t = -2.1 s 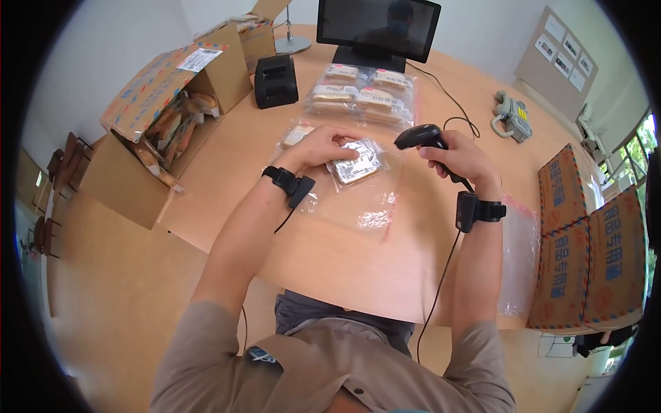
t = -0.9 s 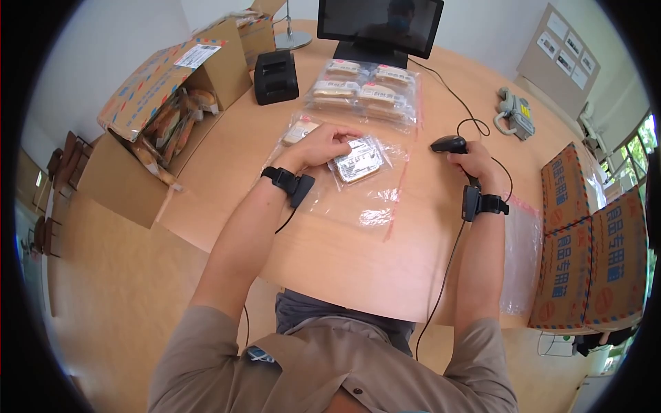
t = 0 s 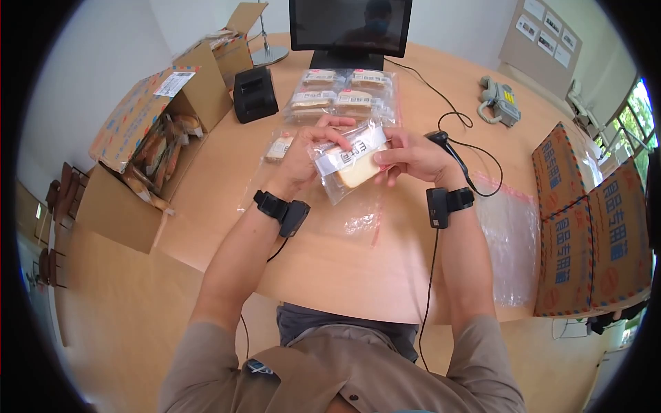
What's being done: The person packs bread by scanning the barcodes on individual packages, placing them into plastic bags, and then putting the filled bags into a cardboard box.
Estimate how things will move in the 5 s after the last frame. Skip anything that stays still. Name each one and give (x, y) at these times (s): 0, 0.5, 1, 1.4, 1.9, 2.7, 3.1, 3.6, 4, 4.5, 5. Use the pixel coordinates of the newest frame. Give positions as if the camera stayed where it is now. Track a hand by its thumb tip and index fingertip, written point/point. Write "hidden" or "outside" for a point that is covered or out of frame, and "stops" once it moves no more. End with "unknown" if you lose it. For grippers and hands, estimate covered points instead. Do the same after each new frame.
wrapped bread slice: (352, 159) (413, 140) (400, 173) (360, 207) (267, 186) stops
wrapped bread slice: hidden hidden hidden hidden hidden hidden hidden hidden (239, 115) (380, 182) (385, 187)
clear plastic bag: (325, 201) (318, 181) (321, 191) (307, 183) (318, 184) stops
left hand: (343, 148)/(350, 151) (376, 208)/(354, 203) (351, 169)/(341, 174) (366, 180)/(356, 181) (343, 156)/(338, 152) (272, 170)/(258, 158) (180, 139)/(174, 126) (183, 129)/(181, 124) (225, 105)/(233, 100) (341, 151)/(344, 147) (379, 212)/(378, 163)
right hand: (374, 150)/(361, 151) (420, 116)/(412, 122) (407, 163)/(396, 153) (360, 190)/(356, 189) (335, 195)/(330, 192) (352, 185)/(340, 186) (449, 104)/(438, 102) (458, 124)/(455, 125) (441, 150)/(449, 141) (434, 151)/(444, 145) (433, 151)/(440, 150)

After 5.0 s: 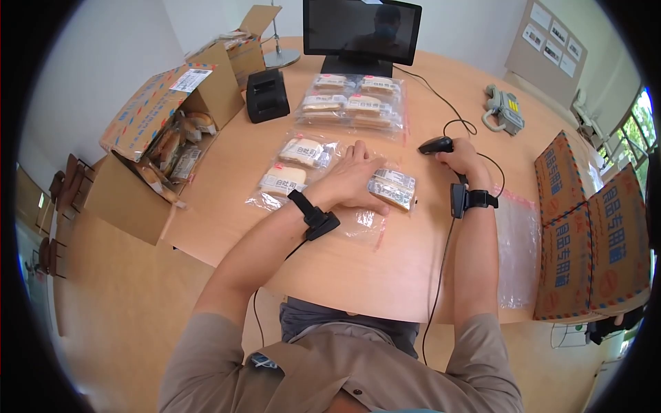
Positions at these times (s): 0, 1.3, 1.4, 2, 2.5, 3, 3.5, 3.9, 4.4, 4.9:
black barcode scanner: (444, 151) (434, 136) (418, 140) (393, 147) (442, 144) (446, 154) stops
wrapped bread slice: (391, 188) (352, 147) (351, 148) (353, 152) (357, 155) (347, 133) (383, 122) (420, 116) (396, 140) (389, 173)
left hand: (384, 212)/(385, 165) (344, 146)/(335, 137) (346, 152)/(333, 142) (350, 157)/(336, 139) (341, 151)/(337, 142) (334, 141)/(353, 142) (374, 159)/(379, 173) (372, 190)/(357, 187) (354, 153)/(345, 162) (368, 171)/(354, 177)
right hand: (438, 157)/(445, 155) (426, 140)/(429, 147) (410, 149)/(416, 156) (393, 164)/(399, 165) (436, 151)/(442, 157) (447, 141)/(459, 133) (397, 129)/(396, 132) (433, 117)/(432, 116) (402, 145)/(404, 146) (396, 147)/(405, 149)

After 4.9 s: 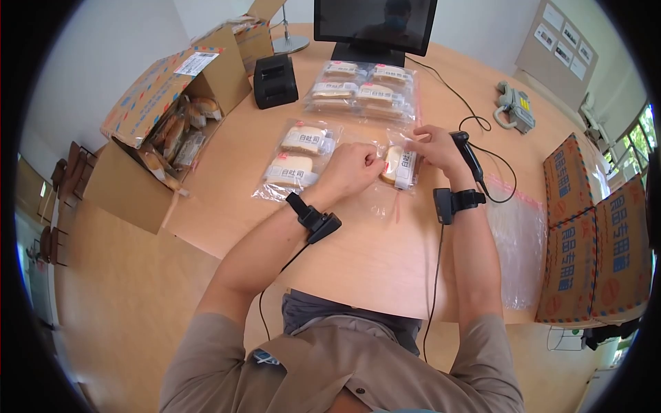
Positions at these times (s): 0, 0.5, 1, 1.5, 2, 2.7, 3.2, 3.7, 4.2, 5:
black barcode scanner: (467, 152) (467, 152) (467, 152) (467, 152) (467, 152) (467, 152) (467, 152) (462, 145) (441, 129) (425, 133)
wrapped bread slice: (401, 165) (388, 169) (359, 144) stops
wrapped bread slice: (189, 149) (189, 149) (189, 149) (189, 149) (189, 149) (201, 144) (247, 119) (372, 140) (372, 152) (371, 154)
left hand: (379, 162)/(365, 168) (376, 152)/(367, 158) (380, 160)/(369, 165) (381, 165)/(371, 166) (360, 155)/(362, 150) (213, 148)/(202, 141) (252, 121)/(249, 111) (365, 130)/(365, 119) (373, 156)/(369, 132) (371, 157)/(370, 133)
right hand: (408, 138)/(417, 141) (407, 158)/(408, 158) (394, 148)/(392, 149) (389, 147)/(390, 146) (436, 117)/(436, 121) (474, 124)/(475, 129) (465, 132)/(472, 134) (451, 153)/(462, 151) (433, 135)/(433, 141) (420, 147)/(428, 152)

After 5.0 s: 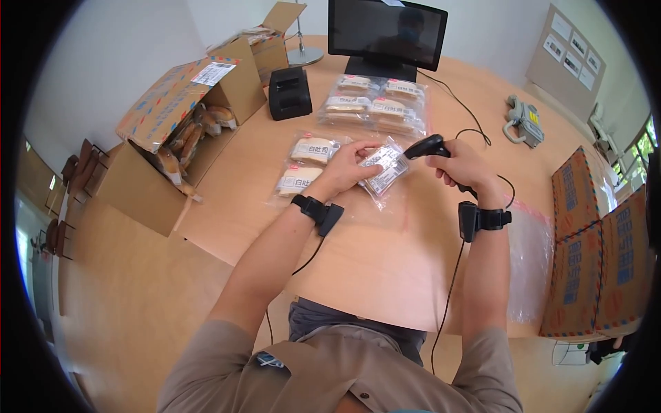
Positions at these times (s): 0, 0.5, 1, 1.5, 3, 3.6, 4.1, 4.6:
black barcode scanner: (434, 150) (460, 155) (465, 160) stops
wrapped bread slice: (382, 168) (386, 169) (373, 165) (395, 168) (386, 200) (363, 196) (363, 196) (367, 201)
left hand: (382, 171)/(382, 147) (375, 165)/(380, 147) (376, 163)/(386, 150) (385, 165)/(395, 161) (390, 182)/(378, 187) (375, 181)/(375, 161) (311, 158)/(307, 132) (308, 168)/(296, 164)
right hand: (430, 162)/(437, 167) (455, 162)/(462, 164) (465, 140)/(477, 135) (413, 165)/(403, 152) (407, 186)/(405, 179) (410, 163)/(420, 166) (390, 165)/(407, 160) (381, 168)/(382, 160)

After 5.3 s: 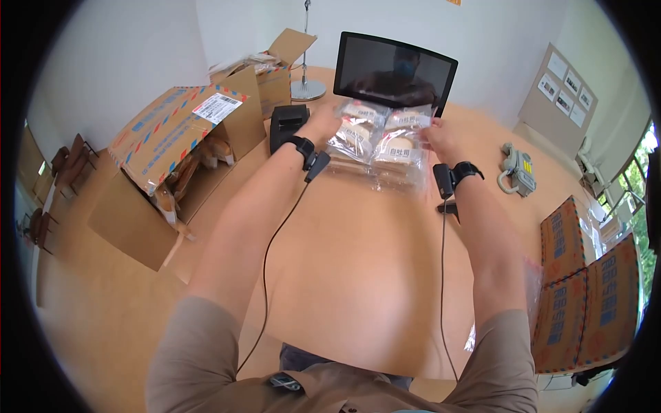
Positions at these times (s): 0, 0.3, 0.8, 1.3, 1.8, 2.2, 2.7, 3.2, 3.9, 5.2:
clear plastic bag: (531, 289) (531, 289) (531, 289) (531, 289) (531, 289) (531, 289) (506, 304) (514, 304) (374, 264) (354, 245)
left hand: (339, 119)/(339, 107) (351, 137)/(341, 128) (349, 184)/(351, 130) (350, 198)/(354, 160) (316, 218)/(315, 191) (312, 216)/(314, 198) (309, 218)/(312, 200) (308, 218)/(310, 200) (342, 253)/(357, 220) (322, 253)/(338, 222)
right hand: (421, 130)/(419, 122) (418, 147)/(426, 140) (417, 150)/(432, 153) (449, 186)/(462, 180) (449, 211)/(461, 195) (549, 194)/(543, 194) (510, 292)/(521, 285) (550, 279)/(550, 286) (405, 223)/(402, 224) (414, 217)/(420, 217)

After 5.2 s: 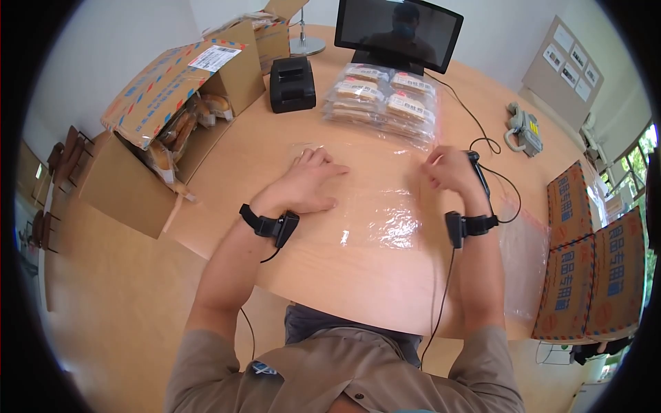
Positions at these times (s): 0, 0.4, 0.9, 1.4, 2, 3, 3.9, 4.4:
black barcode scanner: (477, 168) (471, 168) (470, 167) (467, 164) (466, 161) (400, 153) (458, 154) (474, 162)
wrapped bread slice: hidden hidden (164, 157) (269, 122) (356, 172) (359, 178) stops
left hand: (329, 204)/(345, 171) (303, 152)/(301, 118) (175, 158)/(153, 131) (248, 125)/(252, 88) (348, 147)/(351, 135) (348, 166)/(359, 145) (354, 169)/(360, 152) (354, 169)/(361, 153)
right hand: (424, 166)/(430, 166) (478, 159)/(492, 156) (463, 165)/(473, 162) (464, 168)/(468, 169) (460, 168)/(465, 172) (395, 163)/(403, 165) (450, 160)/(455, 162) (472, 172)/(472, 171)

